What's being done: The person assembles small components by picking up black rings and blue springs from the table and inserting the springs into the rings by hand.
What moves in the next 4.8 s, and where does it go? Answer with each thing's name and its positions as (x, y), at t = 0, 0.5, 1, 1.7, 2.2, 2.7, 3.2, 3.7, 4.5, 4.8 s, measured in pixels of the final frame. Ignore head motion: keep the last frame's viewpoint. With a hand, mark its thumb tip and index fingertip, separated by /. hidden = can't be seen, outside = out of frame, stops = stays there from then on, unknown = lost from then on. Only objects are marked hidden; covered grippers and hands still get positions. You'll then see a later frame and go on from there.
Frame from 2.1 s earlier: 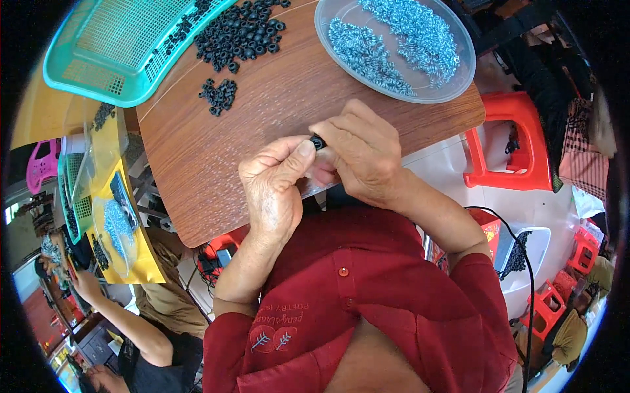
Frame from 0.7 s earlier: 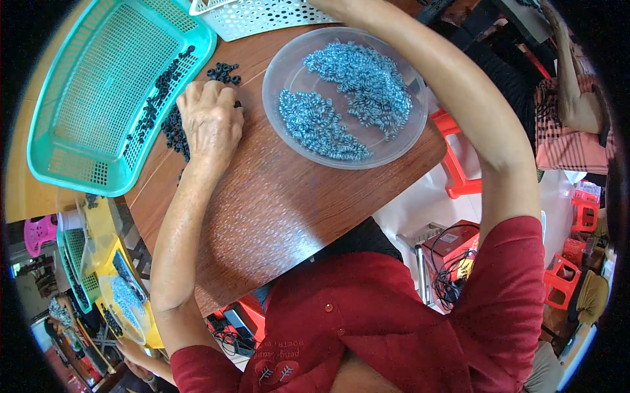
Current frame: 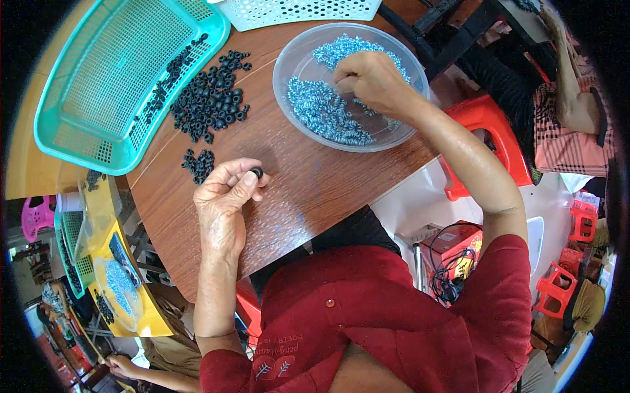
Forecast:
black plastic ring: (256, 172) (274, 167) (272, 173) (261, 196) (261, 195) (263, 196) (267, 193) (258, 193) (244, 191) (233, 186)
left hand: (255, 176)/(254, 165) (270, 171)/(272, 162) (268, 179)/(272, 163) (253, 200)/(261, 184) (253, 201)/(258, 185) (255, 202)/(263, 190) (260, 198)/(264, 187) (252, 200)/(254, 188) (239, 197)/(243, 189) (232, 191)/(233, 183)
right hand: (343, 87)/(340, 81) (337, 93)/(335, 93) (313, 132)/(311, 127) (283, 196)/(281, 192) (287, 195)/(286, 190) (283, 201)/(283, 196) (279, 195)/(277, 189) (281, 219)/(269, 200) (250, 125)/(249, 120) (253, 172)/(255, 167)

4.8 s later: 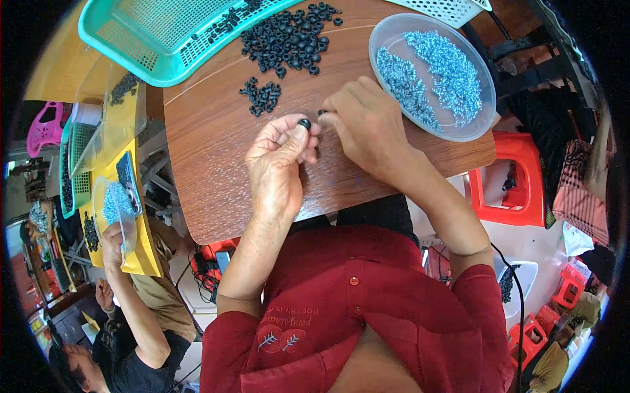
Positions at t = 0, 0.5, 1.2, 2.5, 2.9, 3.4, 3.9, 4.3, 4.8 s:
black plastic ring: (304, 124) (316, 127) (338, 145) hidden (355, 152) (357, 148) (358, 154) (359, 159) (407, 3)
small black plastic insert: (321, 113) (327, 135) (353, 141) hidden hidden hidden hidden hidden hidden
left hand: (303, 127)/(304, 121) (312, 133)/(309, 121) (336, 151)/(331, 135) (346, 155)/(344, 144) (346, 149)/(346, 143) (344, 149)/(349, 142) (350, 157)/(353, 153) (353, 159)/(355, 158) (322, 85)/(314, 70)
right hand: (330, 117)/(335, 112) (336, 145)/(339, 136) (364, 148)/(366, 139) (363, 156)/(360, 146) (364, 161)/(364, 142) (359, 165)/(369, 140) (359, 169)/(367, 149) (365, 175)/(373, 167) (404, 15)/(411, 2)

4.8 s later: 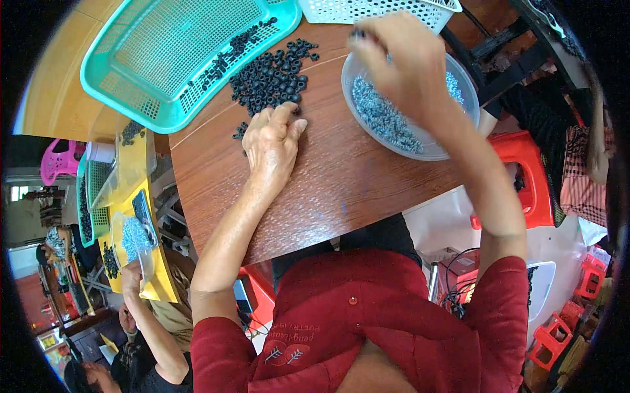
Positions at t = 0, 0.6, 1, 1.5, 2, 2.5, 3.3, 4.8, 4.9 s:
black plastic ring: hidden hidden (325, 165) (327, 172) (330, 168) (331, 179) (309, 184) (299, 176) (297, 176)
small blue spring: hidden hidden hidden hidden (353, 166) (339, 181) hidden hidden hidden
left hand: (302, 125)/(293, 112) (299, 127)/(296, 125) (320, 161)/(324, 155) (322, 172)/(325, 165) (321, 173)/(328, 162) (329, 186)/(328, 170) (304, 191)/(306, 177) (291, 180)/(296, 171) (289, 180)/(294, 171)
right hand: (357, 47)/(360, 32) outside (416, 89)/(408, 81) (402, 89)/(402, 87) (363, 166)/(363, 160) (344, 186)/(346, 177) (310, 166)/(318, 168) (300, 94)/(290, 86) (295, 101)/(281, 93)

